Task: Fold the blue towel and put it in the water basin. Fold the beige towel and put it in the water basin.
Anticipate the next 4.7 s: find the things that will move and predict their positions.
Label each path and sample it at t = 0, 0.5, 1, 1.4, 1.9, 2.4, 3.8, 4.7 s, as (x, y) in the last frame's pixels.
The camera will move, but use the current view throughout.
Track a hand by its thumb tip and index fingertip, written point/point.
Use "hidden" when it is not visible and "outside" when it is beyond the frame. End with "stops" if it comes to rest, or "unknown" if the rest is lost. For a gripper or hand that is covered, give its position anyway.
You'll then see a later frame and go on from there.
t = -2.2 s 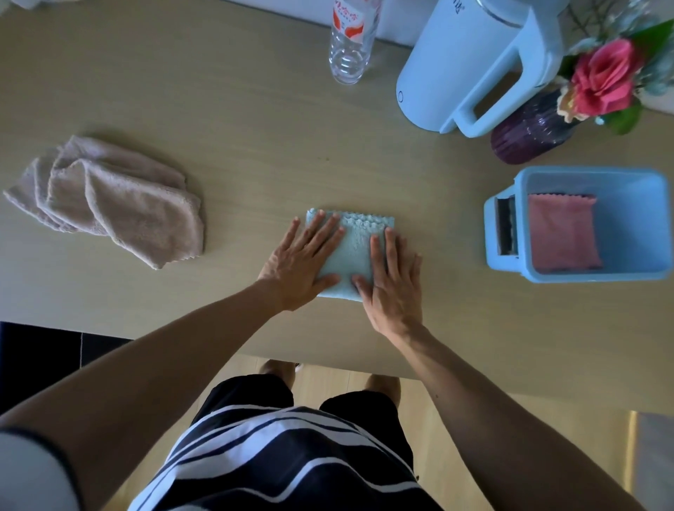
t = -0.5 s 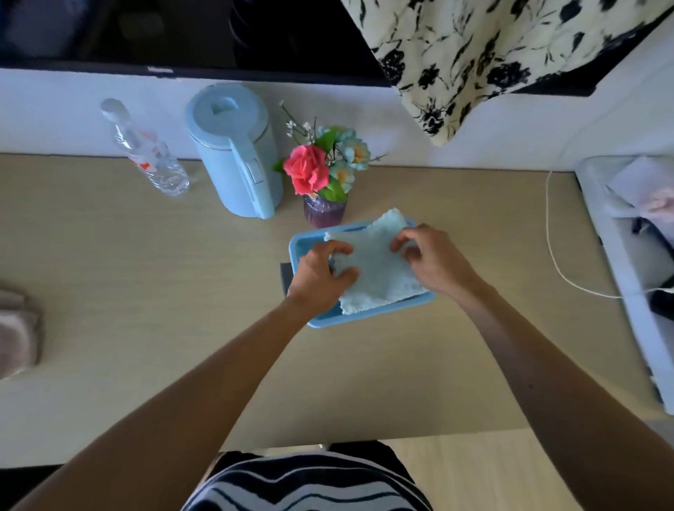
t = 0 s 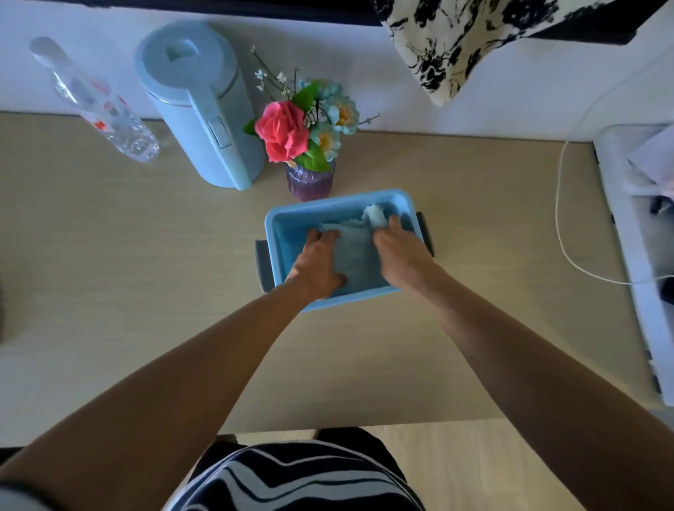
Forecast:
beige towel: outside outside outside outside outside outside (79, 264) (151, 287)
left hand: (347, 282)/(335, 235) (356, 280)/(351, 239) (346, 260)/(336, 216) (152, 300)/(141, 260) (6, 348)/outside outside outside outside
right hand: (396, 258)/(383, 237) (382, 253)/(370, 228) (352, 246)/(361, 209) (182, 261)/(217, 214) outside/(17, 279) outside/(27, 286) (20, 281)/(26, 295) (138, 360)/(136, 358)

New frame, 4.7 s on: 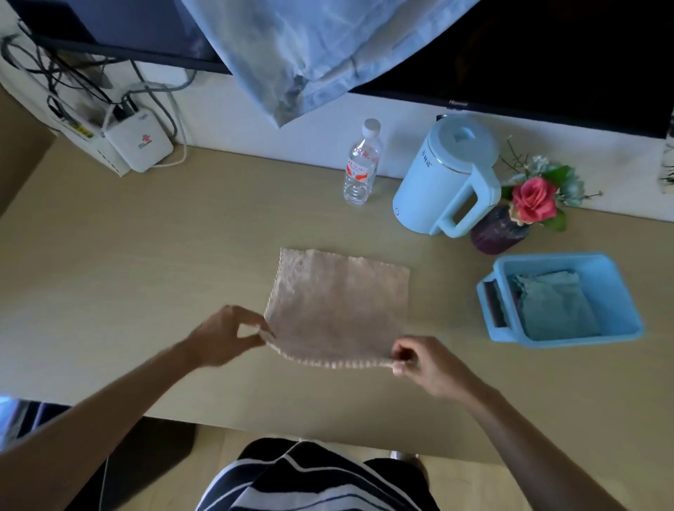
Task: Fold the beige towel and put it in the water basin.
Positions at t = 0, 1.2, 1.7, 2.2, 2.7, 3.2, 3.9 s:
beige towel: (339, 308) (344, 321) (343, 318) (333, 321) (345, 333) stops
left hand: (268, 343)/(275, 338) (308, 308)/(310, 292) (329, 335)/(323, 291) (323, 399)/(335, 366) (331, 363)/(334, 356) (325, 332)/(316, 340) (314, 325)/(309, 301)
right hand: (393, 370)/(399, 367) (382, 309)/(388, 290) (372, 353)/(389, 315) (380, 381)/(363, 361) (355, 363)/(358, 365) (359, 326)/(367, 328) (367, 313)/(378, 312)

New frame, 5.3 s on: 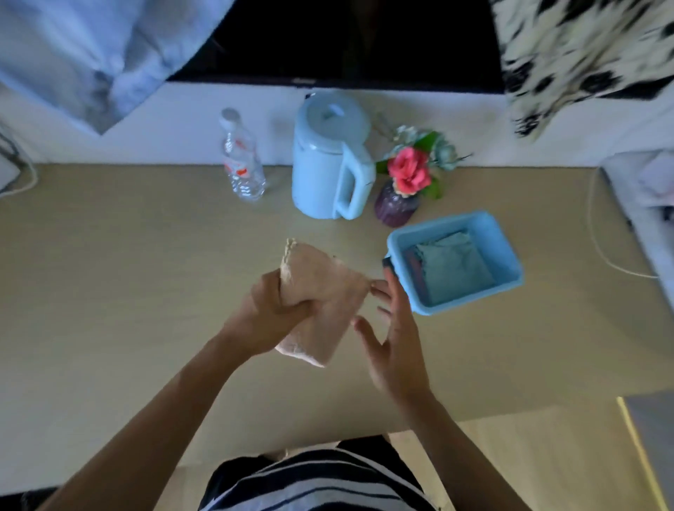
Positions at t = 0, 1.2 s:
beige towel: (319, 300) (453, 263)
left hand: (318, 307)/(309, 292) (450, 283)/(435, 254)
right hand: (354, 316)/(389, 270) (480, 258)/(463, 237)

